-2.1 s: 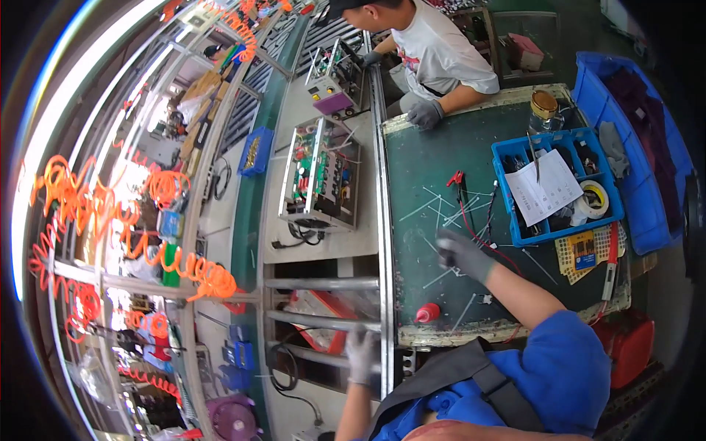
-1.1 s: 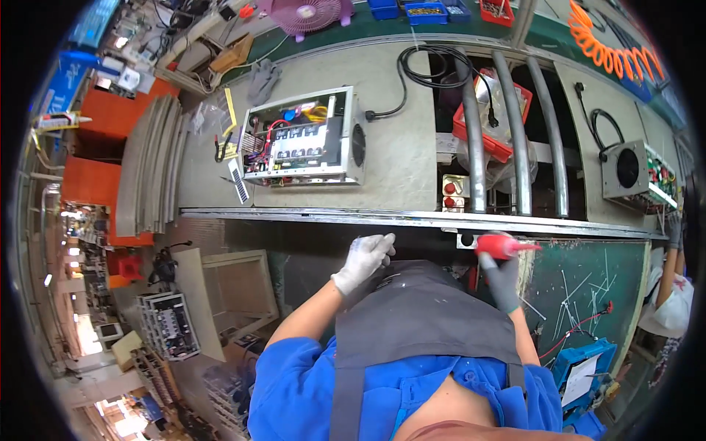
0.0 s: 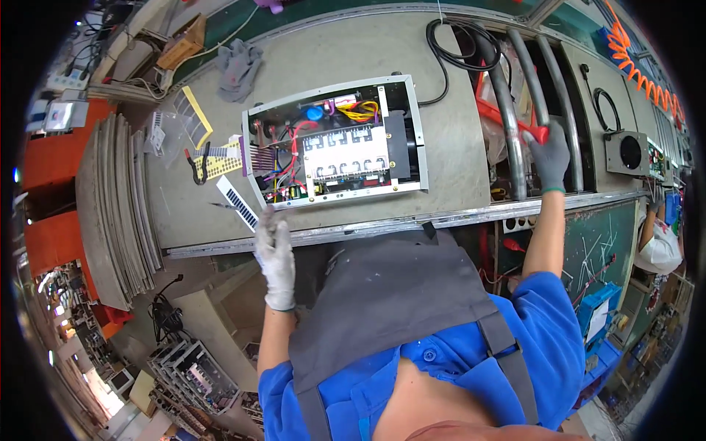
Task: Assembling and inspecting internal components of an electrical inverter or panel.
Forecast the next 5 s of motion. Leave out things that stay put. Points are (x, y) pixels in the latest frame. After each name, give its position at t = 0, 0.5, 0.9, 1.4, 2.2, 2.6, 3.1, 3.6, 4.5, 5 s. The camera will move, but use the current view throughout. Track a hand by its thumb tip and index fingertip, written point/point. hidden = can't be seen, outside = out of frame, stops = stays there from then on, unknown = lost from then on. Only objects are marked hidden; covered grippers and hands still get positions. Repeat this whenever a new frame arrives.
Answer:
red squeeze bottle with nozzle: (536, 133) (523, 193) (486, 158) (565, 159) (572, 181) (629, 206) (504, 167) (474, 160) (491, 162) (457, 69)
open inverter chassis with circuit boards: (334, 143) (334, 143) (334, 143) (334, 143) (334, 143) (334, 143) (334, 143) (334, 143) (344, 117) (330, 77)
left hand: (283, 224)/(270, 209) (252, 168)/(241, 155) (249, 168)/(245, 156) (223, 172)/(222, 160) (219, 152)/(238, 146) (211, 159)/(225, 153) (236, 164)/(237, 156) (243, 185)/(237, 175) (314, 86)/(329, 75) (356, 84)/(362, 45)
right hand: (532, 129)/(541, 126) (536, 201)/(519, 191) (509, 160)/(494, 155) (576, 175)/(563, 157) (581, 204)/(572, 183) (629, 225)/(625, 214) (519, 178)/(503, 168) (492, 164)/(472, 157) (512, 170)/(497, 160) (460, 61)/(478, 59)

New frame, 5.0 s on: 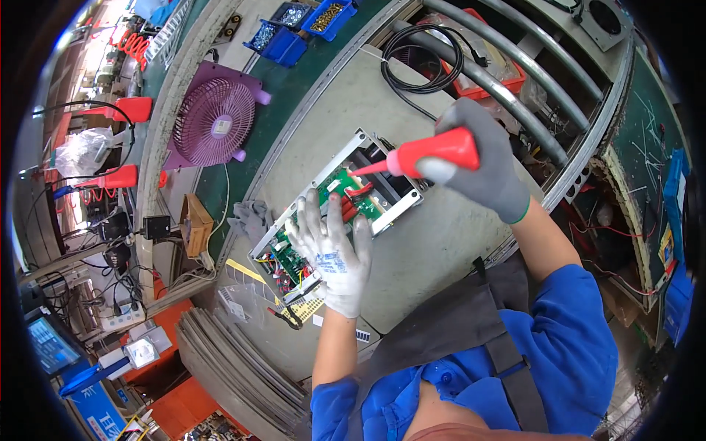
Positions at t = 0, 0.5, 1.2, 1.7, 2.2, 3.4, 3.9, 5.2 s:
red squeeze bottle with nozzle: (432, 153) (553, 70) (399, 163) (496, 73) (573, 98) (394, 163) (390, 156) (408, 210)
left hand: (361, 223)/(334, 193) (359, 221)/(338, 196) (366, 231)/(342, 205) (369, 227)/(346, 206) (364, 216)/(341, 200) (375, 235)/(343, 202) (367, 232)/(340, 200) (386, 225)/(328, 192)
right hand: (429, 157)/(443, 125) (547, 60)/(551, 56) (378, 181)/(396, 157) (511, 59)/(493, 48) (568, 89)/(576, 80) (375, 176)/(394, 164) (370, 167)/(389, 158) (387, 215)/(407, 204)

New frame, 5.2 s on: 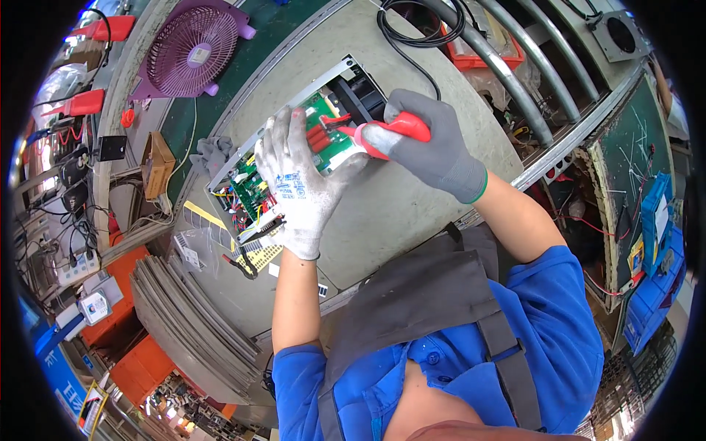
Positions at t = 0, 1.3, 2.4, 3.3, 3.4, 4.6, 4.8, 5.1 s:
red squeeze bottle with nozzle: (392, 135) (268, 199) (259, 147) (234, 147) (237, 147) (232, 161) (235, 159) (236, 157)
open inverter chassis with circuit boards: (300, 152) (274, 170) (268, 127) (290, 116) (290, 116) (282, 120) (286, 116) (286, 115)
left hand: (359, 158)/(302, 112) (248, 215)/(225, 202) (201, 135)/(205, 129) (214, 112)/(218, 105) (214, 111)/(218, 104) (210, 113)/(212, 98) stops
right hand: (368, 136)/(391, 130) (256, 209)/(268, 196) (247, 137)/(266, 123) (215, 154)/(227, 140) (218, 150)/(231, 136) (218, 162)/(234, 151) (221, 159)/(237, 151) (220, 157)/(240, 148)

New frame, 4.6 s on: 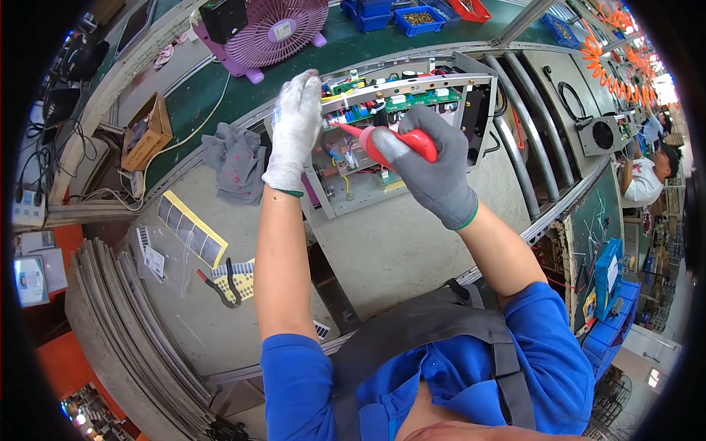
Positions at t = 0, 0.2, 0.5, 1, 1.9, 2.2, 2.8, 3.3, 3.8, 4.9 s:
red squeeze bottle with nozzle: (397, 146) (402, 145) (407, 143) (405, 144) (375, 146) (378, 148) (406, 160) (486, 231) (513, 255) (446, 179)
open inverter chassis with circuit boards: (392, 135) (394, 133) (395, 132) (393, 132) (390, 135) (393, 137) (390, 129) (423, 177) (391, 170) (397, 127)
left hand: (317, 87)/(317, 75) (313, 84)/(316, 74) (312, 83)/(315, 74) (310, 81)/(313, 74) (314, 81)/(315, 72) (319, 86)/(320, 74) (305, 83)/(308, 69) (349, 211)/(350, 180) (357, 210)/(346, 216) (347, 53)/(352, 57)
right hand: (376, 137)/(402, 137) (383, 136)/(407, 138) (386, 133)/(413, 138) (385, 133)/(410, 136) (348, 141)/(377, 140) (354, 138)/(382, 138) (389, 147)/(407, 154) (508, 210)/(497, 207) (533, 236)/(521, 231) (434, 186)/(459, 174)

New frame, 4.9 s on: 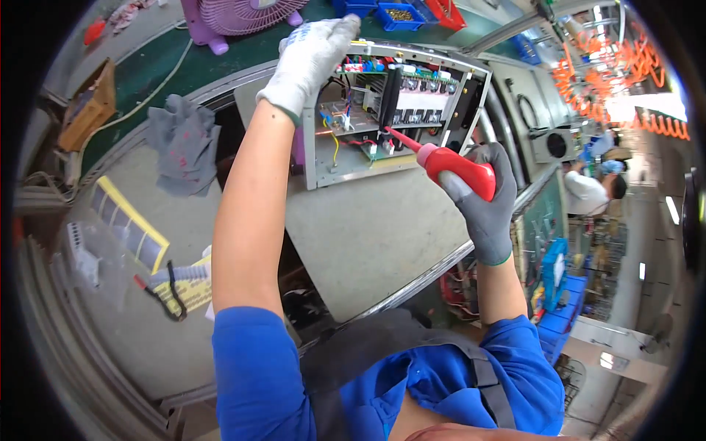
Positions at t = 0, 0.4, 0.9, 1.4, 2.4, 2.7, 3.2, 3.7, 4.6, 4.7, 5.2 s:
red squeeze bottle with nozzle: (455, 170) (361, 137) (334, 151) (350, 145) (424, 139) (426, 144) (448, 155) (411, 168) (363, 152) stops
open inverter chassis with circuit boards: (388, 112) (387, 102) (383, 99) (390, 99) (373, 113) (373, 110) (370, 115) (374, 116) (370, 107) (368, 102) (367, 99)
left hand: (354, 23)/(350, 31) (367, 24)/(365, 35) (360, 24)/(357, 35) (359, 25)/(354, 31) (323, 26)/(324, 31) (319, 22)/(319, 32) (322, 32)/(328, 20) (308, 35)/(323, 20) (327, 33)/(320, 28) stops
right hand: (442, 176)/(468, 166) (366, 140)/(388, 132) (343, 147)/(355, 141) (352, 145)/(369, 140) (409, 130)/(410, 133) (408, 139)/(409, 143) (447, 152)/(448, 149) (409, 166)/(422, 168) (365, 147)/(379, 142) stops

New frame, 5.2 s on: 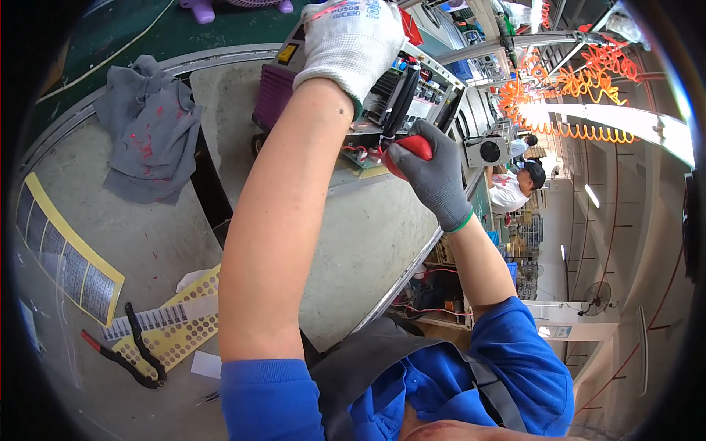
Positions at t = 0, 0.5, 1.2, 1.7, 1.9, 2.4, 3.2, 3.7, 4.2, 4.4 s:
red squeeze bottle with nozzle: (407, 153) (414, 163) (427, 169) (476, 241) (505, 239) (136, 208) (119, 285) stops
open inverter chassis with circuit boards: (364, 105) (365, 111) (373, 116) (383, 147) (388, 162) (388, 162) (391, 171) (340, 187) (380, 232) (385, 301)
coiled black power cord: (488, 123) (488, 123) (488, 123) (488, 123) (488, 123) (488, 123) (440, 107) (501, 121) (509, 186) (530, 246)
left hand: (385, 24)/(374, 21) (380, 29)/(365, 20) (369, 21)/(362, 16) (414, 156)/(428, 127) (385, 256)/(396, 210) (154, 232)/(129, 219) (219, 319)/(188, 318) (213, 172)/(217, 164) (316, 311)/(319, 289) (318, 403)/(325, 383)
right hand: (392, 149)/(404, 145) (400, 156)/(415, 154) (410, 163)/(421, 163) (489, 221)/(472, 209) (514, 229)/(489, 199) (388, 309)/(371, 288) (380, 117)/(385, 111) (434, 124)/(412, 118) (404, 126)/(379, 112) (470, 249)/(444, 233)

